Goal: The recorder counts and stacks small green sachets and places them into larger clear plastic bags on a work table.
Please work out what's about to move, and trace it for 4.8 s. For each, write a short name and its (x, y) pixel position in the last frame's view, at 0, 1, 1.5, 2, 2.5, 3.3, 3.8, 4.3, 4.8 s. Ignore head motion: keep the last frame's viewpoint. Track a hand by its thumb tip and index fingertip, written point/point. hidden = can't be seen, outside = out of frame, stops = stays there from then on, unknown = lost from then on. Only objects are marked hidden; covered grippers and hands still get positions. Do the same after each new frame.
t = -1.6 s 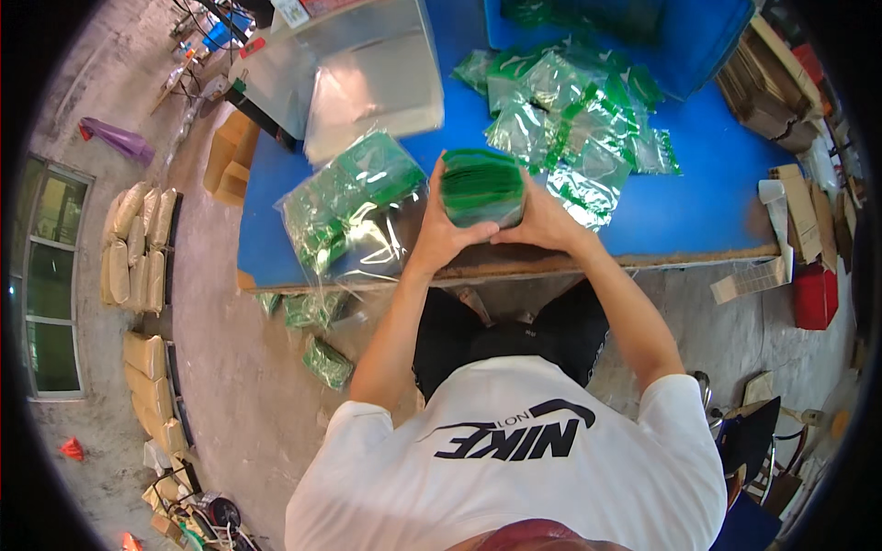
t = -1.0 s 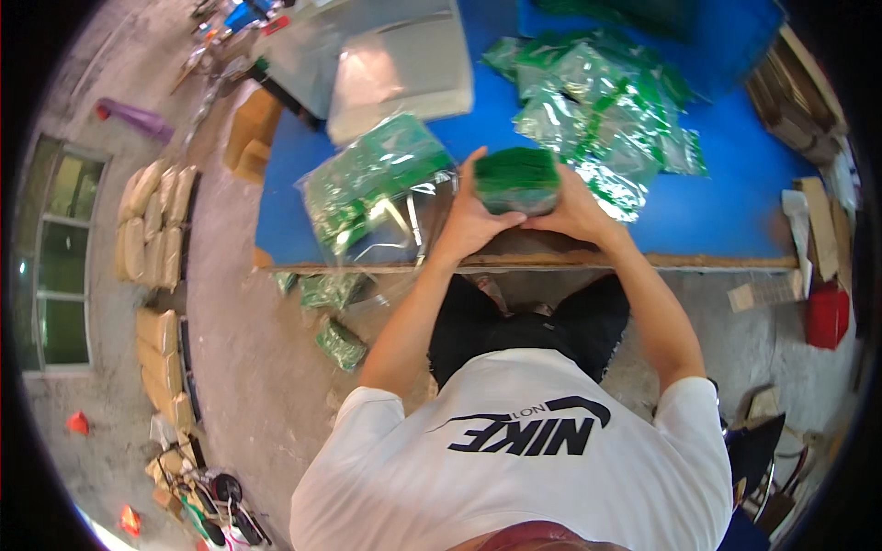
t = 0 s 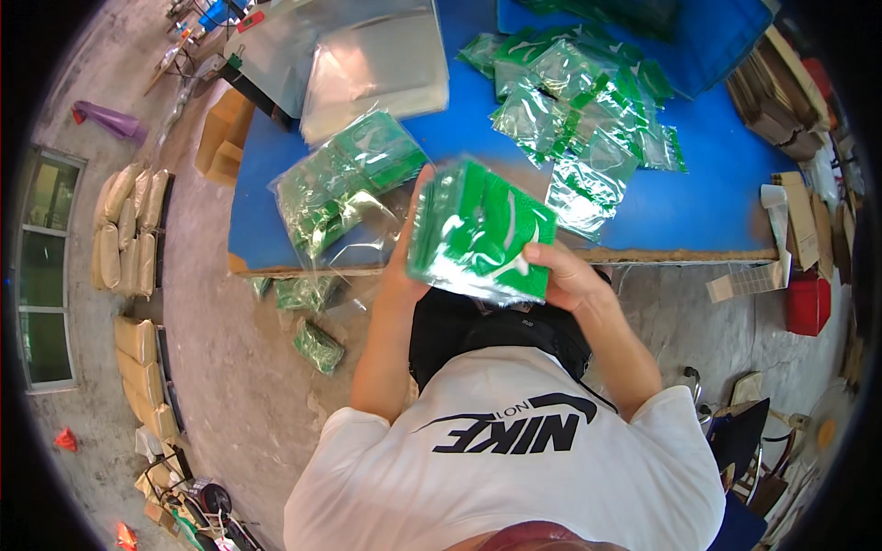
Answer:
squared stack of green sachets: (482, 231) (456, 274) (400, 170) (388, 175) (419, 155) hidden hidden hidden hidden
large clear plastic bag of green sachets: (350, 193) (360, 180) (384, 195) (395, 202) (429, 190) (443, 201) (447, 194) (434, 187) (430, 188)
left hand: (432, 233)/(440, 181) (360, 219)/(354, 212) (450, 195)/(446, 187) (317, 181)/(335, 169) (367, 174)/(367, 148) (407, 235)/(377, 172) (412, 231)/(380, 163) (362, 220)/(303, 190) (399, 304)/(384, 297)
right hand: (523, 246)/(492, 226) (470, 261)/(474, 200) (412, 174)/(409, 164) (398, 171)/(438, 151) (438, 185)/(473, 158) (479, 205)/(483, 163) (457, 230)/(450, 240) (442, 265)/(436, 253) (403, 275)/(398, 261)

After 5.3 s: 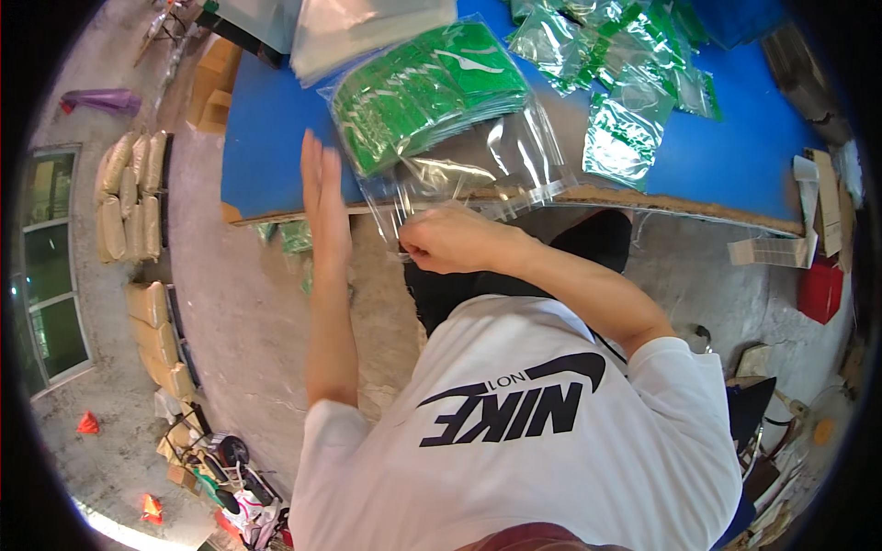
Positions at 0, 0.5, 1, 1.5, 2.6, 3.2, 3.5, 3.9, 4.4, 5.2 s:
large clear plastic bag of green sachets: (438, 117) (443, 119) (446, 116) (406, 54) (393, 111) (390, 84) (388, 79) (391, 61) (413, 123) (410, 153)
left hand: (331, 162)/(316, 144) (339, 143)/(331, 131) (370, 225)/(380, 215) (246, 95)/(252, 88) (238, 149)/(255, 152) (227, 117)/(246, 116) (223, 119)/(247, 117) (216, 76)/(232, 77) (299, 163)/(311, 175) (352, 172)/(307, 177)
right hand: (423, 256)/(426, 251) (722, 308)/(732, 308) (573, 177)/(553, 157) outside (512, 36)/(526, 62) outside outside outside (513, 92)/(509, 102) (439, 93)/(483, 57)

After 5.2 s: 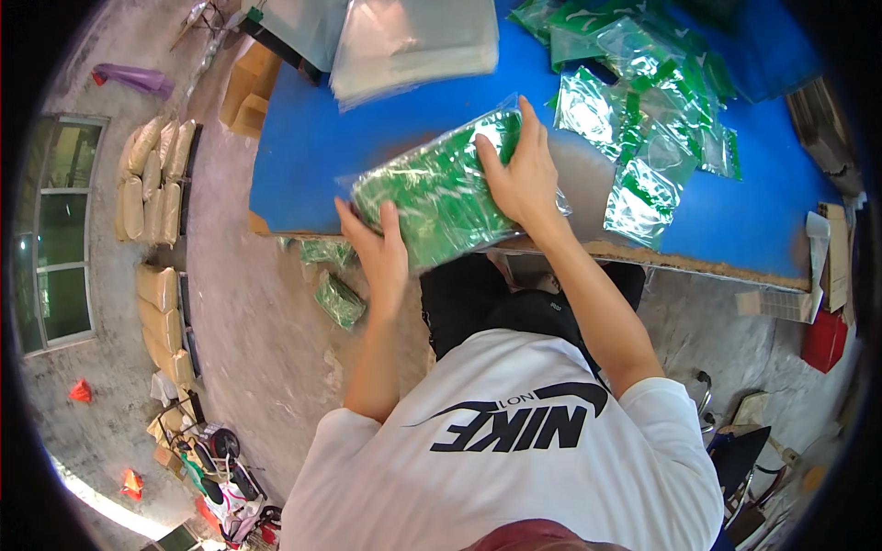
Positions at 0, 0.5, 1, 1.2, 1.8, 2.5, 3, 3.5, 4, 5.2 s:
large clear plastic bag of green sachets: (444, 190) (388, 335) hidden hidden hidden (337, 311) stops
loose pile of green sachets: (641, 96) (641, 96) (641, 96) (641, 96) (641, 96) (641, 96) (670, 98) (675, 100) (681, 101) (660, 84)
left hand: (385, 202)/(339, 197) (372, 314)/(404, 311) (338, 325)/(369, 318) (362, 317)/(384, 321) (391, 327)/(400, 334) (452, 348)/(457, 345) unknown
right hand: (479, 136)/(525, 102) (505, 307)/(507, 302) (581, 455)/(575, 451) (594, 454)/(586, 458) (562, 483)/(552, 490) (660, 340)/(653, 343) (646, 147)/(670, 124) (716, 146)/(697, 148) (705, 195)/(712, 180) (516, 202)/(524, 204)

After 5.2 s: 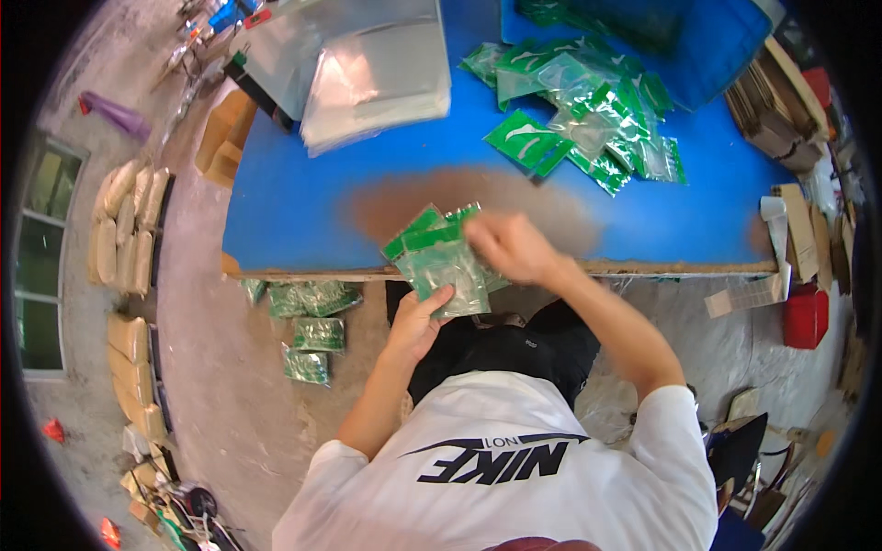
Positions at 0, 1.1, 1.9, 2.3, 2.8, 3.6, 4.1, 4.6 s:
fanned bunch of green sachets: (441, 264) (412, 275) (438, 260) (449, 272) (400, 283) (435, 266) stops
left hand: (448, 288)/(450, 277) (403, 307)/(403, 286) (442, 293)/(438, 274) (456, 298)/(458, 280) (415, 316)/(408, 284) (436, 305)/(433, 281) stops
right hand: (468, 233)/(477, 237) (529, 138)/(551, 104) (492, 245)/(494, 237) (545, 253)/(560, 229) (490, 286)/(475, 239) (486, 265)/(494, 253) (489, 114)/(499, 111) (518, 204)/(540, 165)

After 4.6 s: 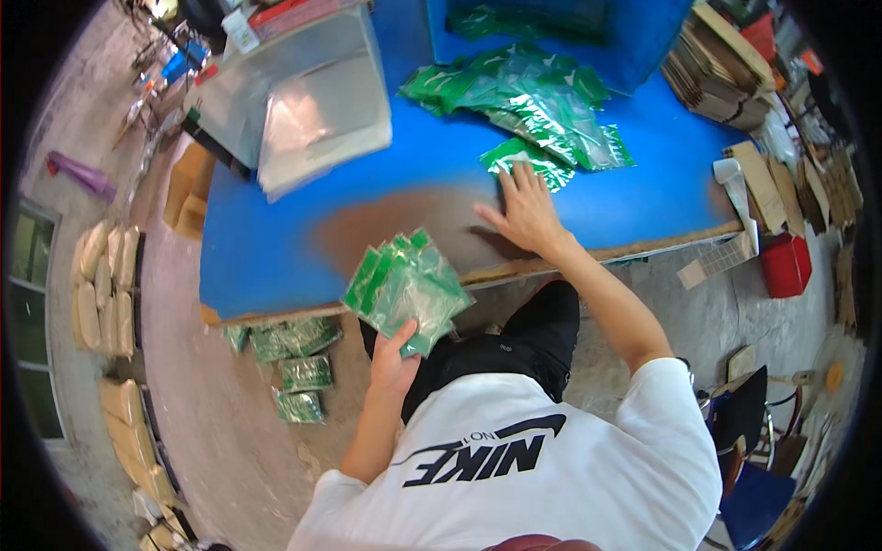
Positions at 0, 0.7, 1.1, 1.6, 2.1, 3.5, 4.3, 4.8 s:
fanned bunch of green sachets: (407, 291) (443, 292) (388, 298) (399, 294) (398, 297) (389, 294) (370, 299) (384, 303)
loose pile of green sachets: (526, 103) (526, 103) (525, 101) (510, 134) (506, 125) stops
left hand: (415, 322)/(405, 298) (441, 339)/(439, 304) (388, 333)/(386, 304) (402, 326)/(406, 301) (406, 325)/(401, 301) (391, 331)/(389, 306) (373, 341)/(370, 313) (388, 339)/(384, 311)
right hand: (476, 213)/(492, 172) (509, 131)/(511, 125) (496, 101)/(522, 80) (433, 176)/(459, 142) (459, 255)/(462, 214) (427, 248)/(428, 222) (419, 282)/(406, 271) (430, 269)/(422, 246)

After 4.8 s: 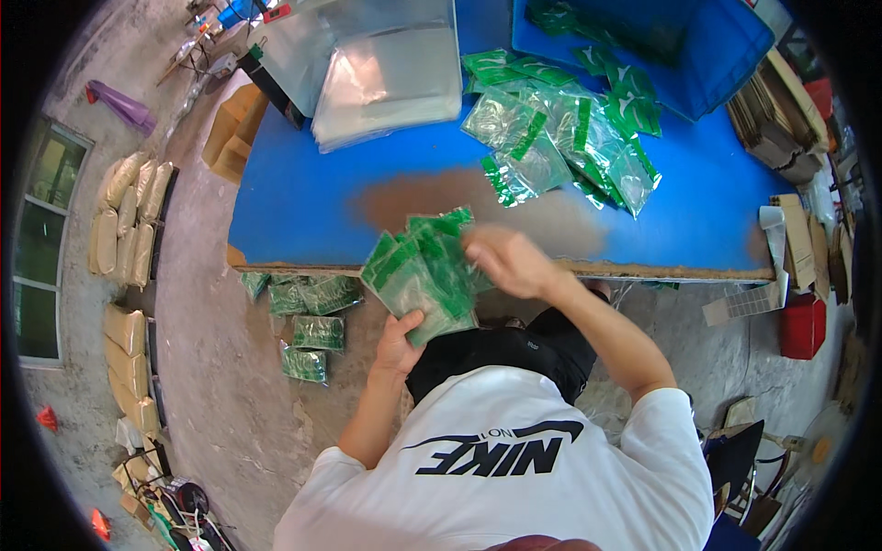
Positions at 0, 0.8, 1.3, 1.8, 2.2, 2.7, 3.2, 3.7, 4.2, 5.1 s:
fanned bunch of green sachets: (420, 278) (435, 272) (406, 274) (419, 272) (445, 269) (454, 270) (441, 268) (441, 275) (451, 272) (439, 247)
left hand: (417, 315)/(418, 287) (429, 311)/(436, 285) (400, 309)/(409, 285) (404, 316)/(416, 291) (430, 310)/(435, 282) (437, 314)/(450, 286) (420, 313)/(433, 286) (419, 321)/(434, 292) (435, 314)/(446, 288) (404, 303)/(423, 274)
right hand: (475, 252)/(470, 228) (465, 183)/(468, 166) (458, 217)/(465, 214) (477, 242)/(493, 230) (579, 180)/(583, 172) (542, 225)/(547, 200) (500, 257)/(512, 229) (501, 257)/(500, 245) (603, 157)/(617, 160) (518, 247)/(515, 235)

